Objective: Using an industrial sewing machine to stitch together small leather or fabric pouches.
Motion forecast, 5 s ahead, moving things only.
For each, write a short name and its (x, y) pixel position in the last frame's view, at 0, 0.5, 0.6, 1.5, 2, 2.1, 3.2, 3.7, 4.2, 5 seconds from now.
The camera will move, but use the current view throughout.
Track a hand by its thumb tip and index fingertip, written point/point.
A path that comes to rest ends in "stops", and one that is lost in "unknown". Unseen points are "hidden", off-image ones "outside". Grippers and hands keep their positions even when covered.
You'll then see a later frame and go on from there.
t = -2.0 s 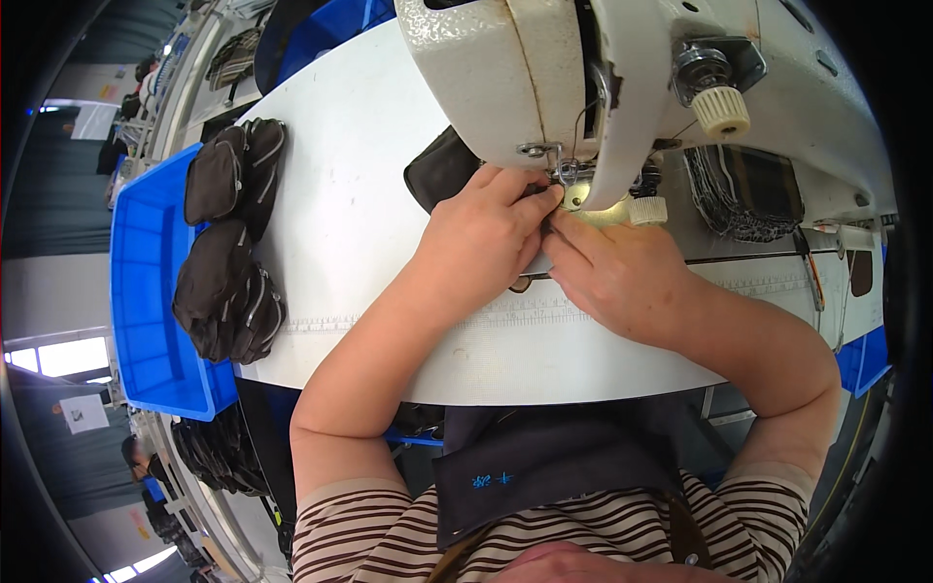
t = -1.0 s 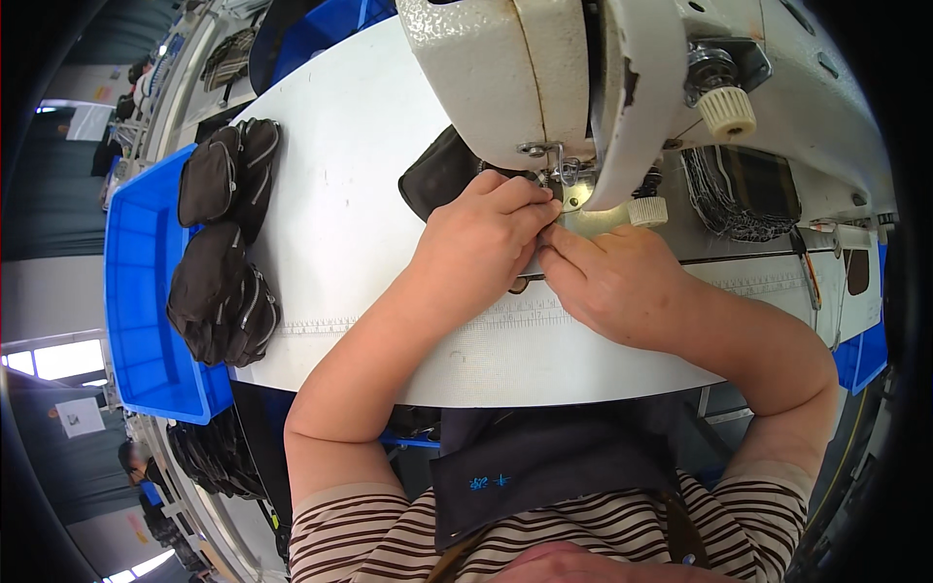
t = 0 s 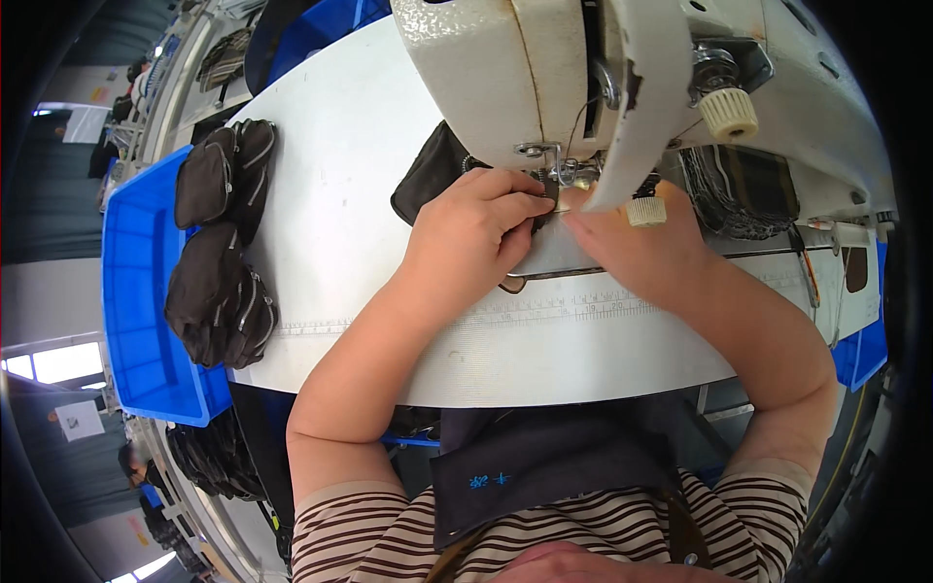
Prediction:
dark zippered pouch with plaid panel: (443, 178) (455, 165) (455, 163) (452, 160) (444, 173) (442, 174) (443, 186) (445, 189) (448, 186) (529, 224)
right hand: (583, 230)/(577, 220) (590, 309)/(602, 296) (583, 313)/(591, 301) (548, 259)/(544, 241) (549, 272)/(549, 255) (549, 276)/(549, 258) (576, 280)/(564, 254) (583, 284)/(566, 256) (581, 268)/(571, 244) (573, 283)/(549, 248)

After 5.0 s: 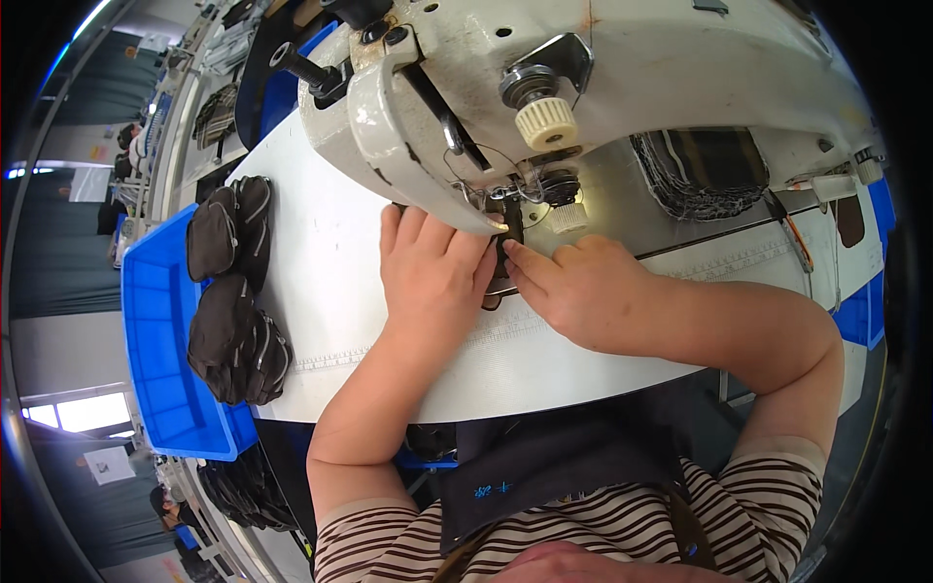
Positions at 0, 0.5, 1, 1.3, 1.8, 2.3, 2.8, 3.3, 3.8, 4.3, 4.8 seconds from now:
dark zippered pouch with plaid panel: (499, 245) (440, 239) (443, 237) (443, 237) (423, 223) (419, 219) (417, 217) (416, 214) (441, 216) (427, 211) (417, 209)
left hand: (486, 246)/(493, 221) (507, 268)/(513, 255) (509, 272)/(517, 257) (514, 280)/(525, 257) (510, 247)/(517, 232) (502, 246)/(508, 230) (505, 247)/(512, 228) (508, 243)/(511, 210) (486, 227)/(492, 211) (483, 223)/(501, 215) (494, 252)/(508, 225)
right hand: (550, 293)/(522, 264) (556, 316)/(535, 288) (557, 319)/(542, 288) (561, 318)/(546, 288) (559, 290)/(541, 266) (555, 288)/(538, 262) (557, 287)/(536, 261) (550, 272)/(544, 259) (548, 274)/(546, 263) (549, 273)/(540, 259) (553, 273)/(531, 258)

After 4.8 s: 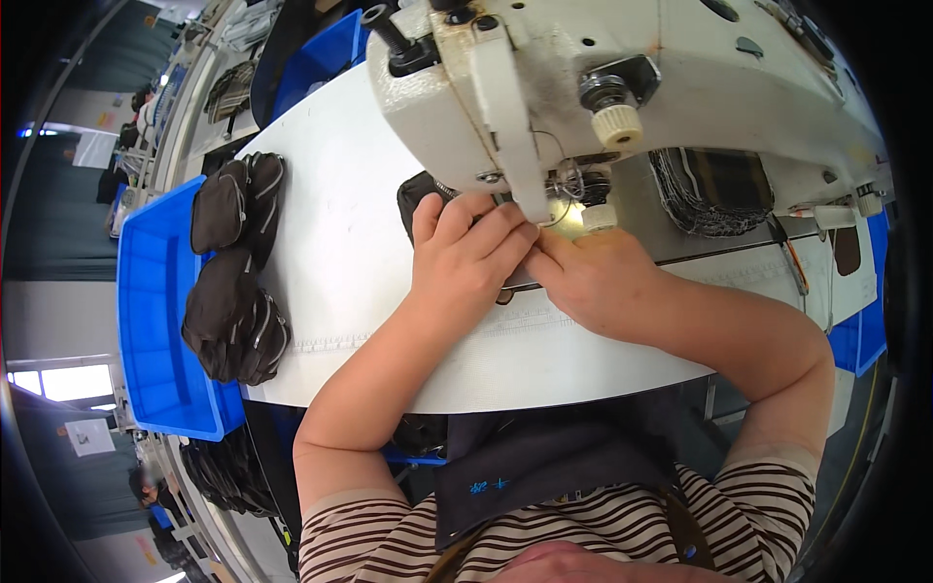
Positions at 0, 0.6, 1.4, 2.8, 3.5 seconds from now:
left hand: (509, 248)/(526, 223) (502, 229)/(509, 219) (517, 232)/(521, 219) (513, 253)/(531, 230) (513, 255)/(533, 227)
right hand: (564, 275)/(544, 257) (557, 279)/(550, 264) (556, 290)/(555, 275) (568, 268)/(559, 250) (581, 255)/(561, 236)

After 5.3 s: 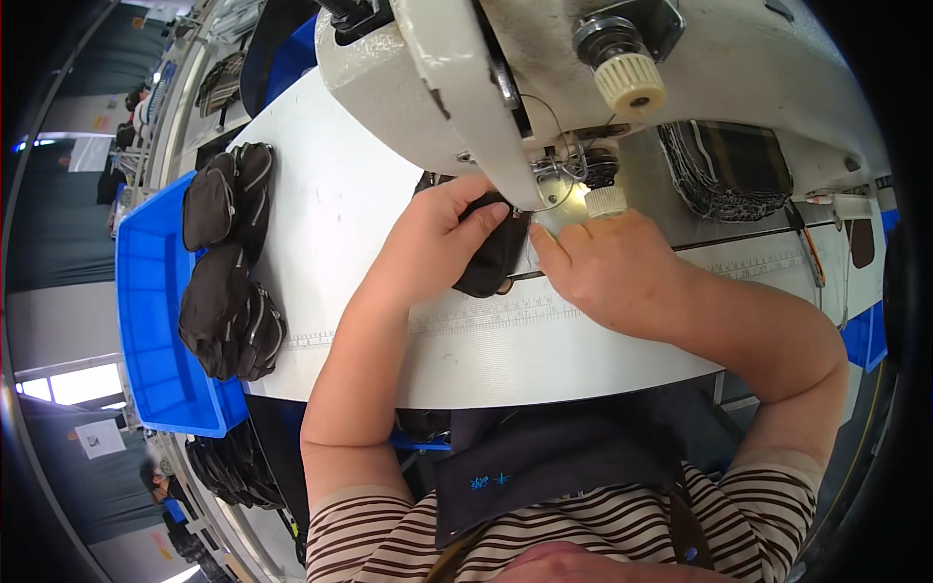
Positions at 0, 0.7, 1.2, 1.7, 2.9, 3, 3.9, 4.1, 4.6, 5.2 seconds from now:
dark zippered pouch with plaid panel: (481, 240) (485, 241) (493, 238) (484, 211) (488, 247) (482, 244) (492, 247) (491, 248) (492, 237) (485, 220)
left hand: (502, 214)/(514, 190) (511, 221)/(524, 198) (530, 312)/(529, 223) (505, 264)/(505, 235) (490, 200)/(468, 184) (474, 187)/(449, 164) (482, 203)/(470, 162) (477, 205)/(461, 167) (523, 248)/(539, 205) (526, 246)/(535, 213)
right hand: (571, 269)/(548, 236) (563, 274)/(548, 254) (571, 253)/(555, 221) (564, 235)/(546, 209) (561, 260)/(543, 238) (562, 260)/(543, 242) (575, 265)/(556, 248) (580, 278)/(556, 248) (586, 283)/(562, 245) (573, 250)/(559, 229)

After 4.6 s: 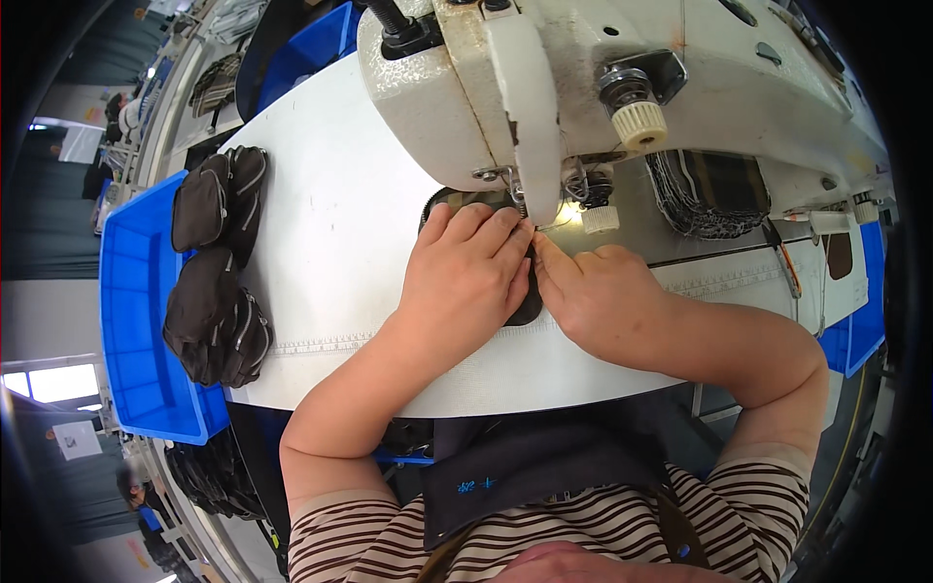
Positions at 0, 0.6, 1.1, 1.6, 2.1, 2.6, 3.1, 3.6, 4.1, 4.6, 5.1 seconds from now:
dark zippered pouch with plaid panel: (484, 251) (478, 235) (470, 213) (466, 196) (468, 187) (417, 253) (364, 302) (122, 422) hidden hidden hidden
dark zippered pouch shell: (200, 206) (200, 206) (200, 206) (200, 206) (200, 206) (200, 206) (200, 206) (200, 206) (200, 206) (209, 192) (214, 188)
plaid fabric panel: (720, 182) (720, 182) (720, 182) (720, 182) (720, 182) (720, 182) (720, 182) (720, 182) (720, 182) (704, 156) (695, 150)
left hand: (514, 263)/(531, 222) (517, 260)/(527, 230) (517, 249)/(524, 221) (507, 228)/(516, 208) (506, 221)/(516, 201) (439, 261)/(445, 243) (356, 298)/(324, 268) (122, 422)/(115, 427) (143, 413)/(135, 421) (241, 203)/(214, 190) (218, 199)/(209, 197)
right hand: (572, 297)/(550, 261) (560, 266)/(548, 246) (559, 254)/(552, 239) (572, 248)/(542, 215) (573, 244)/(543, 209) (549, 235)/(535, 210) (470, 575)/outside outside (672, 220)/(662, 182) (712, 169)/(710, 165) (691, 152)/(696, 143)

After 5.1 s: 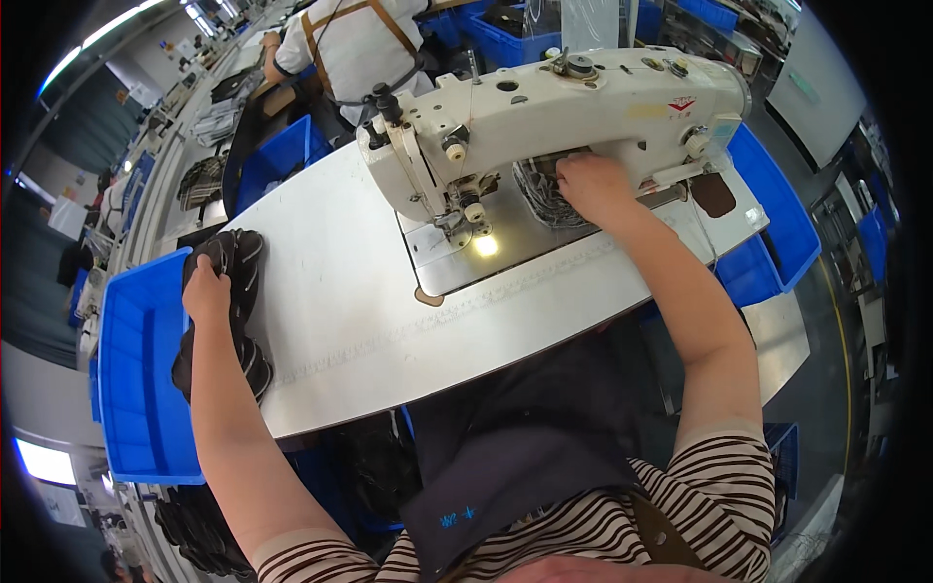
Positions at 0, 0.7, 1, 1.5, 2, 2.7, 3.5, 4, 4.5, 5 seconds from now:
dark zippered pouch shell: (213, 265) (330, 294) (371, 339) (366, 355) (446, 414) (454, 424) (443, 419) (407, 326) (425, 326) (422, 326)
plaid fabric panel: (561, 178) (480, 295) (459, 308) (433, 292) (435, 294) (435, 294) (435, 294) (438, 288) (463, 311) (451, 296)
left hand: (217, 273)/(209, 271) (350, 319)/(335, 310) (371, 305)/(363, 274) (335, 343)/(326, 343) (443, 405)/(432, 398) (449, 406)/(437, 410) (436, 386)/(430, 389) (410, 272)/(405, 276) (432, 263)/(428, 261) (428, 272)/(425, 267)
right hand: (560, 180)/(563, 173) (506, 341)/(481, 316) (486, 348)/(461, 325) (434, 339)/(420, 308) (451, 416)/(451, 392) (467, 424)/(474, 419) (452, 414)/(454, 400) (461, 321)/(439, 292) (478, 310)/(471, 296) (484, 325)/(461, 307)

